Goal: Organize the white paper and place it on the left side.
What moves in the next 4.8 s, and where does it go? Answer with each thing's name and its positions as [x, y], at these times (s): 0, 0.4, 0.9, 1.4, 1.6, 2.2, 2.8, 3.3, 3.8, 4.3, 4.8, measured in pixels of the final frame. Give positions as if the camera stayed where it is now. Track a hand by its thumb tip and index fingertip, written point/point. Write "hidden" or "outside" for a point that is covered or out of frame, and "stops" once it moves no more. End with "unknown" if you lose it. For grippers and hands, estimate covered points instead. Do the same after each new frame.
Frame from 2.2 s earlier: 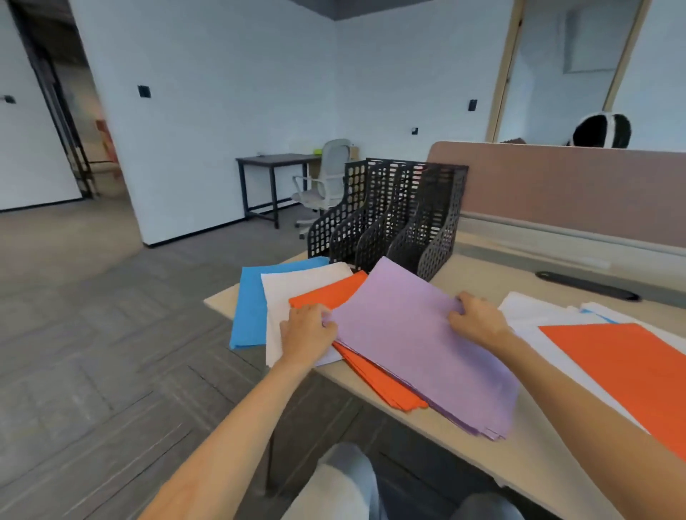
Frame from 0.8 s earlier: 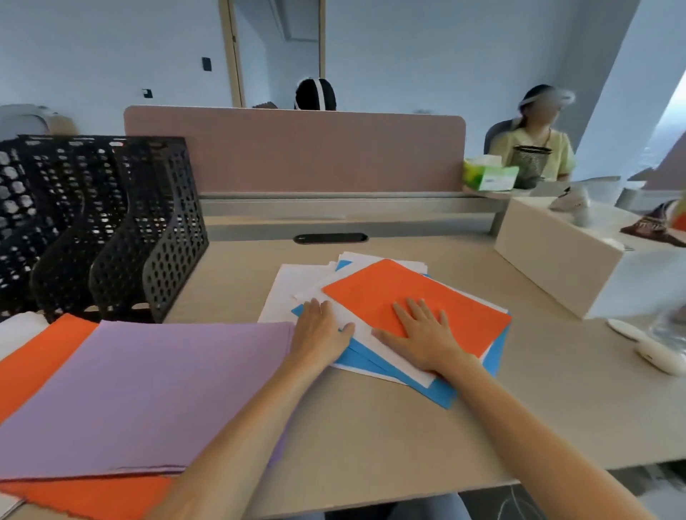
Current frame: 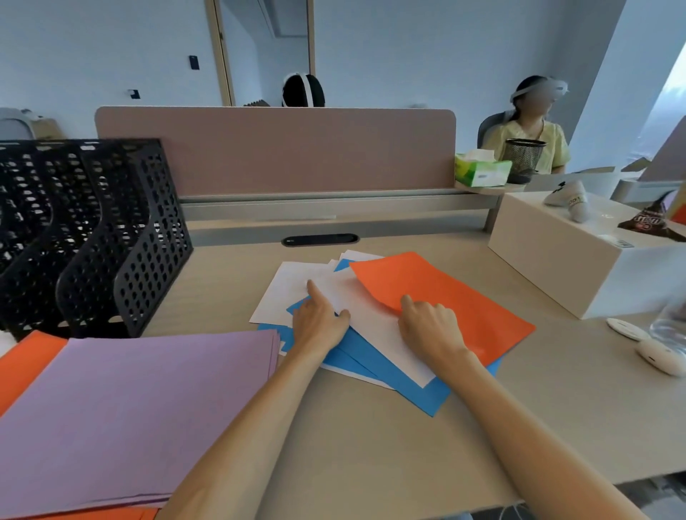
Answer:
purple paper stack: [134, 418] [134, 418] [134, 418] [134, 418] [134, 418] [134, 418] [134, 418] [134, 418] [134, 418] [132, 430] [150, 410]
white paper sheets: [364, 313] [354, 297] [339, 279] [325, 288] [316, 269] [34, 284] outside outside outside outside outside
orange paper sheet: [445, 302] [428, 307] stops
orange paper stack: [24, 367] [24, 367] [24, 367] [24, 367] [24, 367] [24, 367] [24, 367] [24, 367] [24, 367] [114, 406] [50, 367]
left hand: [343, 307]/[305, 276] [297, 303]/[264, 288] [300, 275]/[286, 284] [281, 270]/[279, 277] [266, 246]/[262, 259] outside outside [3, 299]/[18, 292] outside outside outside
right hand: [413, 312]/[414, 314] [356, 336]/[378, 328] [384, 315]/[376, 318] [349, 311]/[354, 322] [356, 311]/[359, 321] [214, 236]/[266, 191] [111, 229]/[109, 225] [98, 312]/[112, 303] outside outside outside

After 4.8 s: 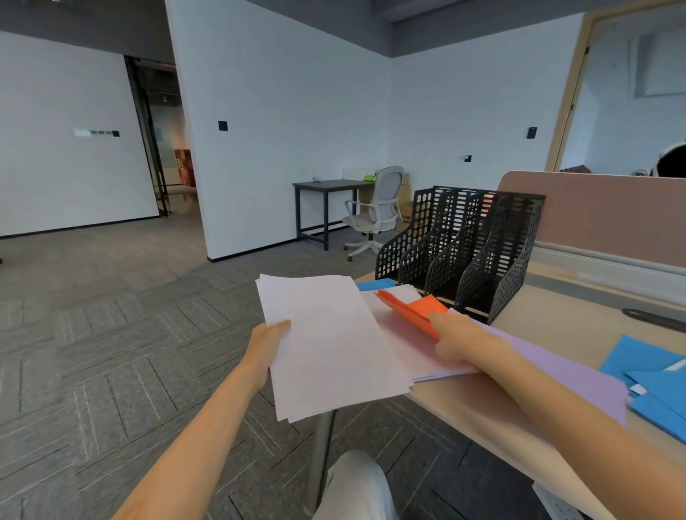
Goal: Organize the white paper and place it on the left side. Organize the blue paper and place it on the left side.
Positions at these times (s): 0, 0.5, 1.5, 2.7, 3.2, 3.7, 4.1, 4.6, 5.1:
purple paper stack: [541, 368] [592, 368] [543, 359] [589, 367] stops
white paper sheets: [327, 343] [399, 331] [399, 334] hidden [417, 310] stops
blue paper sheets: [662, 397] [662, 397] [662, 397] [662, 397] outside outside outside outside [678, 279]
orange paper stack: [423, 318] [461, 320] [438, 340] [407, 323] stops
left hand: [288, 326]/[295, 325] [351, 317]/[356, 318] [382, 320]/[374, 319] [675, 391]/[665, 363] [676, 411]/[674, 377] outside outside [648, 337]/[641, 334] [581, 264]/[581, 266]
right hand: [438, 338]/[432, 323] [462, 320]/[454, 300] [415, 344]/[419, 333] outside outside outside outside outside outside

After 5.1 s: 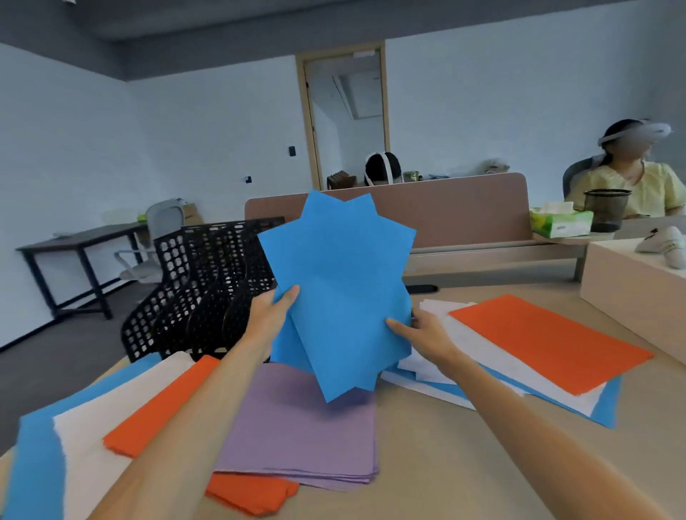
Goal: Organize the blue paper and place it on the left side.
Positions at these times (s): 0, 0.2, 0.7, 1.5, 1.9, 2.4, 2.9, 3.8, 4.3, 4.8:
blue paper sheets: [338, 292] [317, 296] [350, 373] [360, 386] [360, 386] [360, 386] [360, 386] [360, 386] [348, 400] [312, 346]
single blue paper sheet: [525, 386] [525, 386] [525, 386] [525, 386] [525, 386] [525, 386] [494, 333] [423, 324] [347, 387] [290, 343]
left hand: [297, 286]/[301, 285] [269, 292]/[278, 306] [310, 350]/[305, 369] [380, 348]/[383, 346] [431, 338]/[431, 335] [447, 332]/[434, 339] [459, 337]/[454, 335] [340, 321]/[350, 322] [309, 364]/[308, 363] [283, 310]/[286, 297]
right hand: [386, 318]/[392, 316] [365, 328]/[363, 343] [381, 348]/[387, 366] [441, 341]/[445, 340] [468, 348]/[474, 342] [476, 347]/[478, 345] [472, 357]/[477, 349] [437, 334]/[441, 327] [366, 375]/[373, 354] [348, 318]/[358, 326]

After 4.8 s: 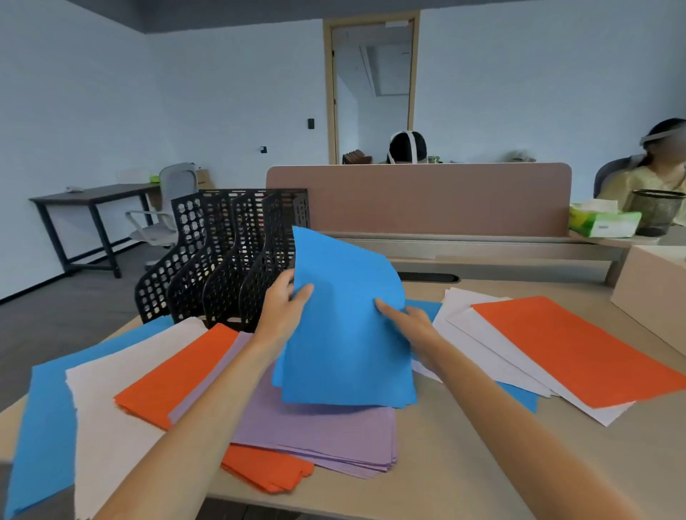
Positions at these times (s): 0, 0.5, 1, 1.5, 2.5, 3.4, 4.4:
purple paper stack: [300, 420] [300, 420] [300, 420] [298, 406] [286, 400] [289, 406] [273, 399]
blue paper sheets: [345, 327] [307, 303] [241, 310] outside [75, 422] [61, 421] hidden
single blue paper sheet: [345, 324] [294, 303] [192, 330] outside [44, 429] [31, 428] hidden
orange paper stack: [177, 386] [177, 386] [177, 386] [181, 374] [200, 344] [176, 368] [196, 368]
white paper stack: [113, 420] [113, 420] [113, 420] [113, 420] [104, 374] [86, 386] [100, 430]
left hand: [309, 286]/[313, 272] [267, 306]/[266, 311] [213, 320]/[222, 316] outside [47, 415]/[64, 403] [57, 412]/[57, 414] [441, 338]/[435, 331]
right hand: [376, 301]/[383, 310] [350, 310]/[348, 304] [305, 322]/[302, 301] outside/[126, 432] [141, 372]/[151, 366] [111, 434]/[120, 424] [490, 346]/[487, 339]

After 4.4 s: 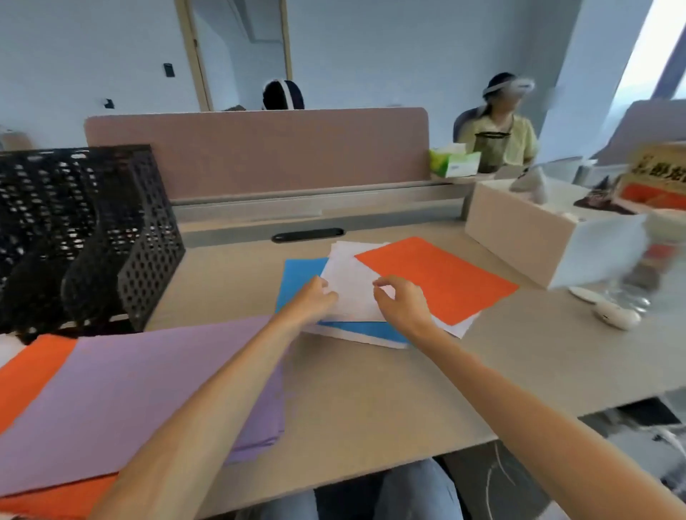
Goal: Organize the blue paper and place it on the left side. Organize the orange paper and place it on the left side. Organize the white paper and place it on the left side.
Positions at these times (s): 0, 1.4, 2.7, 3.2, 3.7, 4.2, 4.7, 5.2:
purple paper stack: [129, 402] [129, 402] [174, 302] [157, 374] [164, 389] stops
orange paper sheet: [437, 277] [290, 314] [104, 421] [118, 414] [19, 392] stops
white paper sheets: [359, 284] [359, 284] [359, 284] [359, 284] [359, 284] [405, 286] [402, 292] [371, 206]
left hand: [333, 293]/[329, 287] [248, 314]/[244, 313] outside outside [158, 352]/[165, 352] [345, 292]/[336, 290] [379, 276]/[373, 263] [316, 205]/[322, 218]
right hand: [377, 291]/[374, 285] [253, 365]/[248, 364] [229, 304]/[213, 305] [203, 400]/[184, 389] [278, 323]/[275, 316] [418, 299]/[429, 296] [417, 288]/[429, 285] [420, 208]/[423, 199]

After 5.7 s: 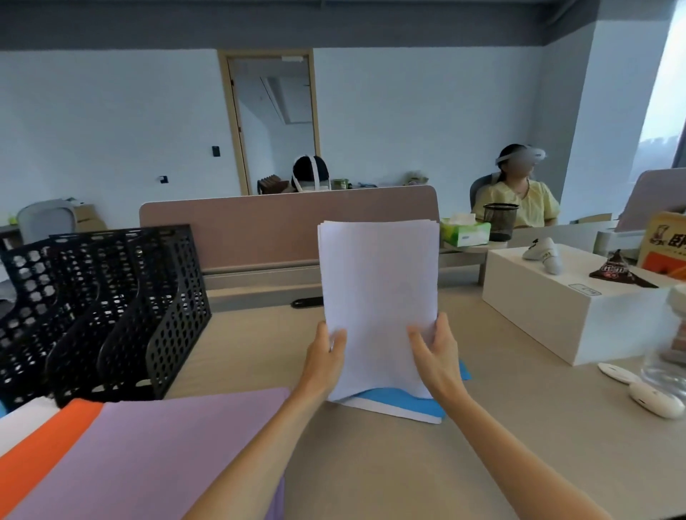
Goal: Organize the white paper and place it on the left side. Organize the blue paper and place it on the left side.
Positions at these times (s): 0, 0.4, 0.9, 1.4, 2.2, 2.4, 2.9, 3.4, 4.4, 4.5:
purple paper stack: [150, 461] [150, 461] [192, 459] [222, 435] [184, 459] [154, 471] stops
white paper sheets: [379, 309] [230, 346] outside outside outside outside outside outside hidden hidden
blue paper sheets: [402, 399] [402, 399] [402, 399] [402, 399] [402, 399] [402, 399] [402, 399] [383, 364] [405, 358] [409, 357]
orange paper stack: [45, 450] [45, 450] [45, 450] [70, 439] outside [15, 502] stops
left hand: [343, 329]/[343, 329] [196, 361]/[205, 353] outside outside outside outside [315, 383]/[312, 382] [323, 358]/[329, 367] [366, 375]/[347, 356] [365, 372]/[349, 361]
right hand: [414, 323]/[421, 327] [291, 341]/[289, 328] outside/[50, 494] [65, 483]/[62, 457] outside [59, 484]/[62, 459] [356, 383]/[372, 361] [410, 363]/[398, 358] [435, 354]/[444, 342] [443, 356]/[444, 357]

